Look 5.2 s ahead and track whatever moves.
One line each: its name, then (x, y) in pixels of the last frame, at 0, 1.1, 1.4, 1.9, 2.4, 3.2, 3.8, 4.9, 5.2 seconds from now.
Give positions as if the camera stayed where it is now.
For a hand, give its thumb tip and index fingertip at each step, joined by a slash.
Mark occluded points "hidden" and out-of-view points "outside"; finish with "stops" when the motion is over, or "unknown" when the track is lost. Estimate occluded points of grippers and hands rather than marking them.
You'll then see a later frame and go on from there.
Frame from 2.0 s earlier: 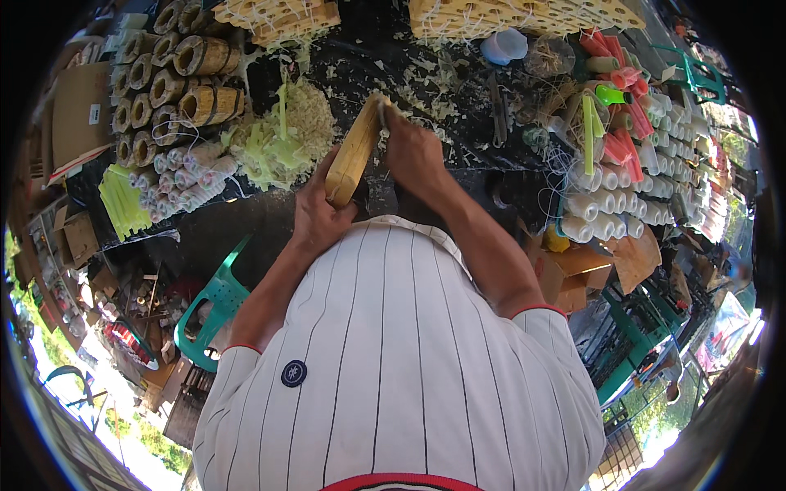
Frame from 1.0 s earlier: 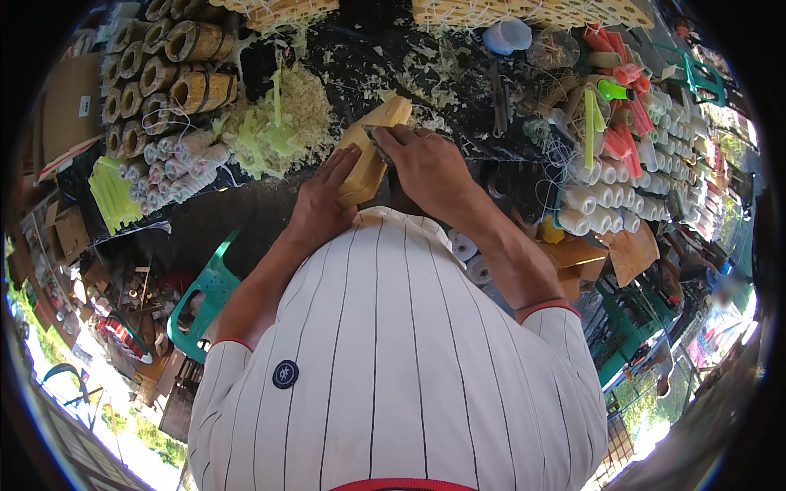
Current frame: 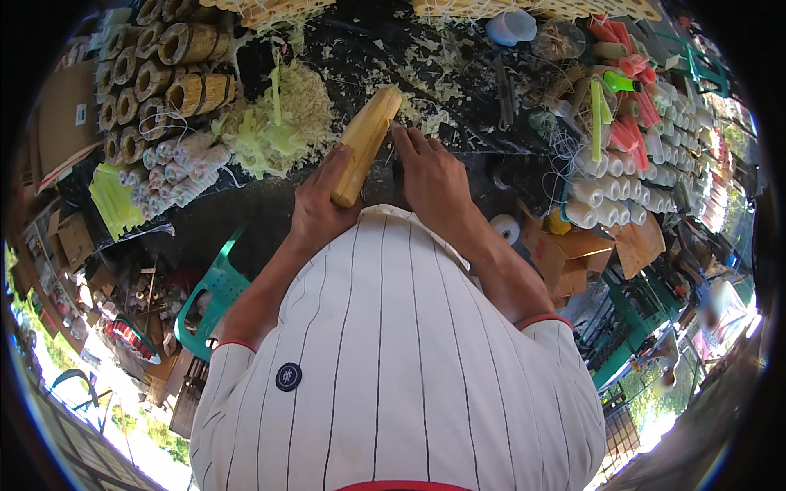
yellow grooved mold half: (361, 144) (367, 146) (362, 146) (385, 127) (395, 94) (357, 83) stops
yellow grooved mold half: (371, 149) (377, 152) (385, 152) (378, 119) (394, 83) (363, 70) stops
flat metal scraper: (394, 130) (401, 117) (424, 92) (451, 64) (453, 114) stops
dark-handled knife: (504, 93) (504, 93) (504, 93) (504, 93) (506, 89) (452, 106) (442, 99) (451, 93) hidden
left hand: (353, 193)/(347, 144) (354, 200)/(356, 148) (363, 201)/(378, 150) (372, 156)/(368, 111) (371, 109)/(385, 74) (354, 59)/(305, 46) (354, 57)/(299, 48) (349, 69)/(302, 49) (355, 70)/(295, 54)
right hand: (408, 164)/(401, 129) (413, 142)/(407, 109) (421, 129)/(412, 101) (456, 91)/(449, 71) (489, 107)/(487, 106) (455, 106)/(456, 96) (454, 100)/(453, 89) (446, 96)/(456, 84) (443, 68)/(459, 47)

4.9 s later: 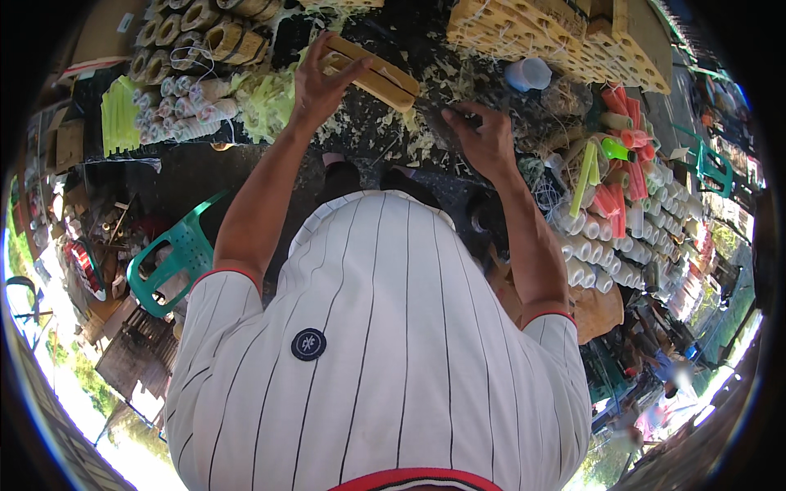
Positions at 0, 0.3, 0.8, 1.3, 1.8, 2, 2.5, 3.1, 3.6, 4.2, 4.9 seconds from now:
yellow grooved mold half: (367, 79) (373, 78) (358, 107) (285, 135) (325, 112) (335, 106) (343, 105) (360, 98) (329, 90) (341, 93) (341, 93)
yellow grooved mold half: (375, 65) (380, 64) (394, 51) (422, 103) (426, 113) stops
bunch of yellow-green candles: hidden hidden (358, 100) (284, 135) (321, 112) (330, 108) (338, 104) (346, 98) (322, 90) (285, 142) (309, 108)
left hand: (370, 65)/(337, 36) (375, 67)/(330, 38) (356, 112)/(334, 89) (234, 151)/(244, 124) (298, 93)/(299, 88) (306, 82)/(316, 76) (312, 74)/(323, 67) (333, 58)/(339, 53) (325, 96)/(335, 74) (289, 134)/(286, 131) (314, 67)/(311, 80)
right hand: (446, 113)/(459, 107) (453, 91)/(474, 77) (429, 57)/(425, 54) (471, 65)/(458, 71) (426, 87)/(449, 74) (330, 69)/(346, 49) (315, 51)/(311, 43) (329, 57)/(327, 58) (298, 47)/(291, 45) (420, 21)/(425, 20) (314, 68)/(326, 69)

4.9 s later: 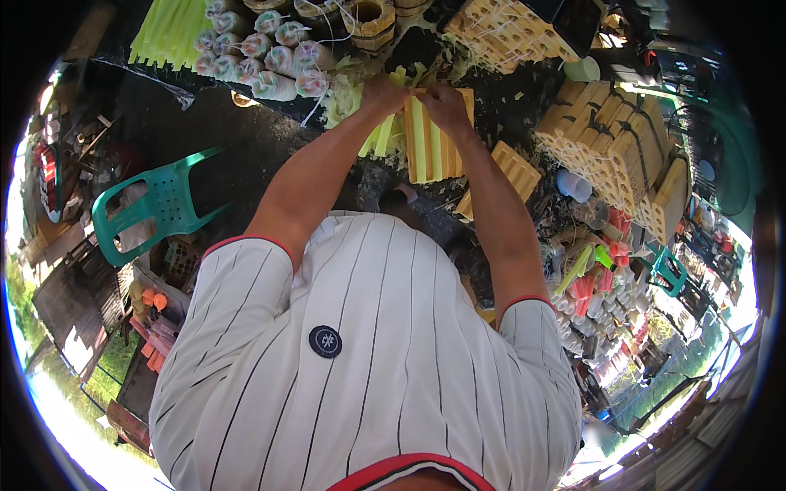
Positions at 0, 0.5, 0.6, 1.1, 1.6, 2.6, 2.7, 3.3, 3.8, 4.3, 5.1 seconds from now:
yellow grooved mold half: (438, 135) (438, 135) (438, 135) (438, 135) (438, 135) (438, 135) (438, 135) (438, 135) (438, 135) (442, 133) (479, 146)
bunch of yellow-green candles: (384, 120) (389, 120) (386, 115) (437, 112) (418, 124) (195, 79) (159, 71) (171, 20) (157, 25) hidden hidden
left hand: (414, 88)/(403, 97) (413, 91)/(398, 98) (408, 90)/(400, 95) (456, 111)/(457, 90) (432, 106)/(422, 91) (199, 87)/(191, 72) (159, 76)/(157, 60) (168, 15)/(164, 13) (143, 24)/(139, 23) (396, 119)/(406, 95) (466, 146)/(460, 125)
right hand: (420, 93)/(426, 98) (434, 81)/(446, 89) (442, 88)/(456, 98) (478, 68)/(475, 58) (432, 183)/(442, 166) (193, 144)/(196, 98) (163, 142)/(162, 87) (207, 131)/(225, 113) (351, 180)/(372, 175) (447, 174)/(466, 171) (445, 199)/(470, 179)

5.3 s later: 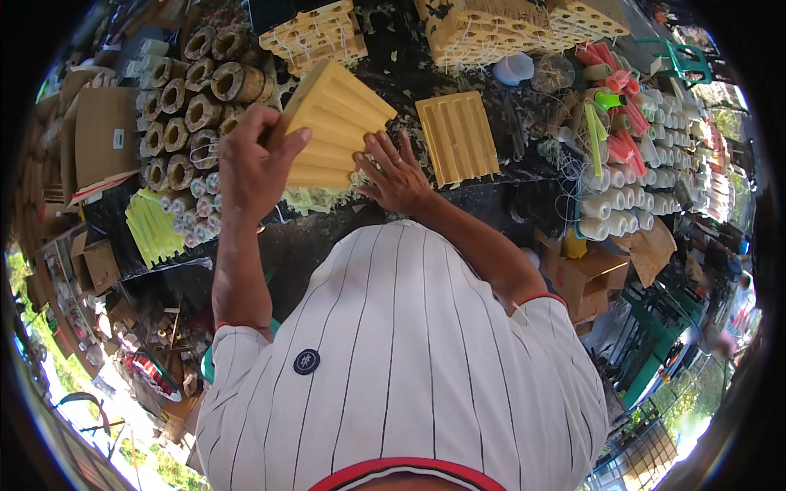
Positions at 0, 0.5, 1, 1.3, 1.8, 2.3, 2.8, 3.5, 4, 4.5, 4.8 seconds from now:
yellow grooved mold half: (329, 125) (382, 158) (392, 151) (384, 157) stops
dark-handled knife: (516, 126) (516, 126) (516, 126) (516, 126) (516, 126) (516, 126) (516, 126) (516, 126) (504, 142) (510, 142) (482, 201)
white wick string: (206, 153) (206, 153) (210, 154) (223, 206) (254, 222) (447, 153) (424, 223) (463, 182) (432, 166) (408, 166) (414, 151)
left hand: (303, 130)/(283, 127) (368, 128)/(359, 122) (238, 160)/(235, 161) (222, 172)/(224, 172) (56, 170)/(61, 171) (208, 104)/(211, 115) (387, 144)/(415, 31) (452, 159)/(448, 155) (417, 145)/(411, 138) (406, 141)/(404, 134) (410, 126)/(407, 121)
right hand: (370, 188)/(368, 156) (413, 154)/(418, 170) (415, 168)/(429, 166) (314, 174)/(316, 136) (248, 67)/(230, 111) unknown

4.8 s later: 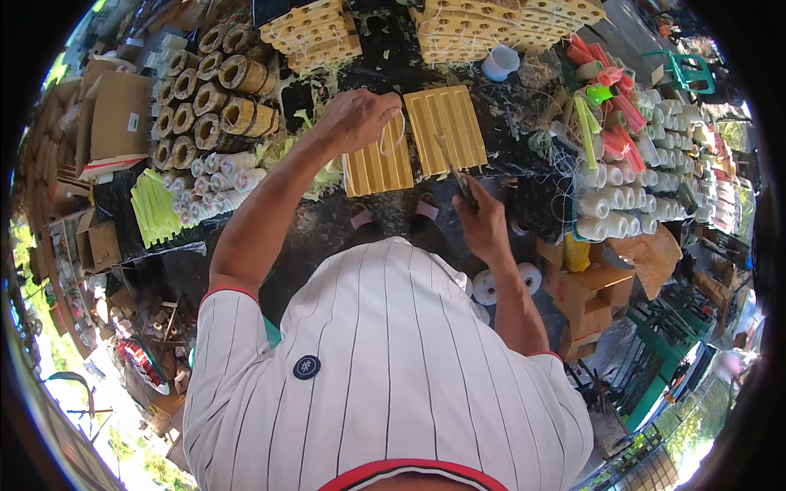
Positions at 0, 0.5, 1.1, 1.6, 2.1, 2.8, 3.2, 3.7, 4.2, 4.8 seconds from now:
dark-handled knife: (457, 174) (433, 128) (504, 137) stops
white wick string: (393, 130) (423, 116) (392, 112) (414, 162) (431, 206) (384, 125) (347, 163) (331, 144) (378, 160) (392, 150)
left hand: (393, 110)/(391, 107) (395, 109)/(396, 109) (371, 99)/(367, 98) (181, 119)/(185, 119) (232, 108)/(230, 95) (370, 92)/(385, 92) (309, 144)/(326, 129) (298, 151)/(314, 136) (356, 119)/(374, 114) (379, 109)/(393, 107)
right hand: (459, 193)/(464, 180) (443, 158)/(448, 140) (417, 128)/(419, 111) (390, 193)/(394, 198) (493, 239)/(491, 248) (419, 162)/(411, 173) (385, 229)/(390, 223) (386, 224)/(397, 199) (395, 199)/(385, 208) (404, 195)/(397, 201)

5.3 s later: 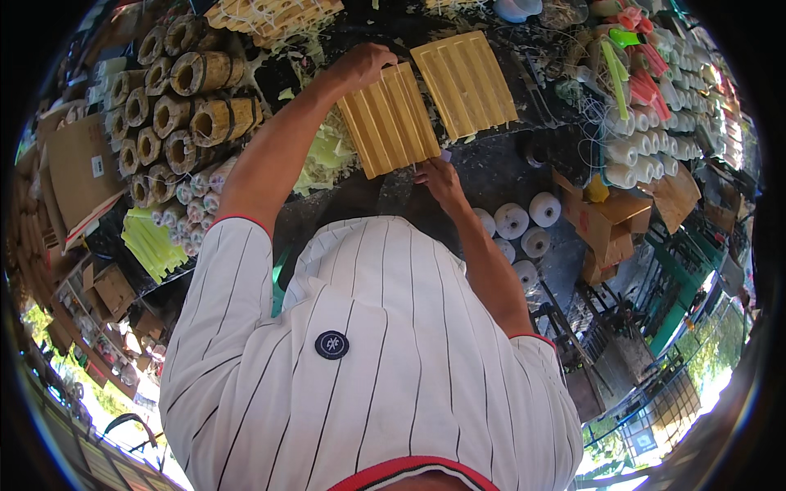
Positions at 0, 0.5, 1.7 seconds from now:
left hand: (375, 67)/(392, 61) (379, 63)/(372, 50) (306, 146)/(301, 132)
right hand: (425, 159)/(416, 165) (419, 177)/(432, 167) (395, 176)/(399, 161)

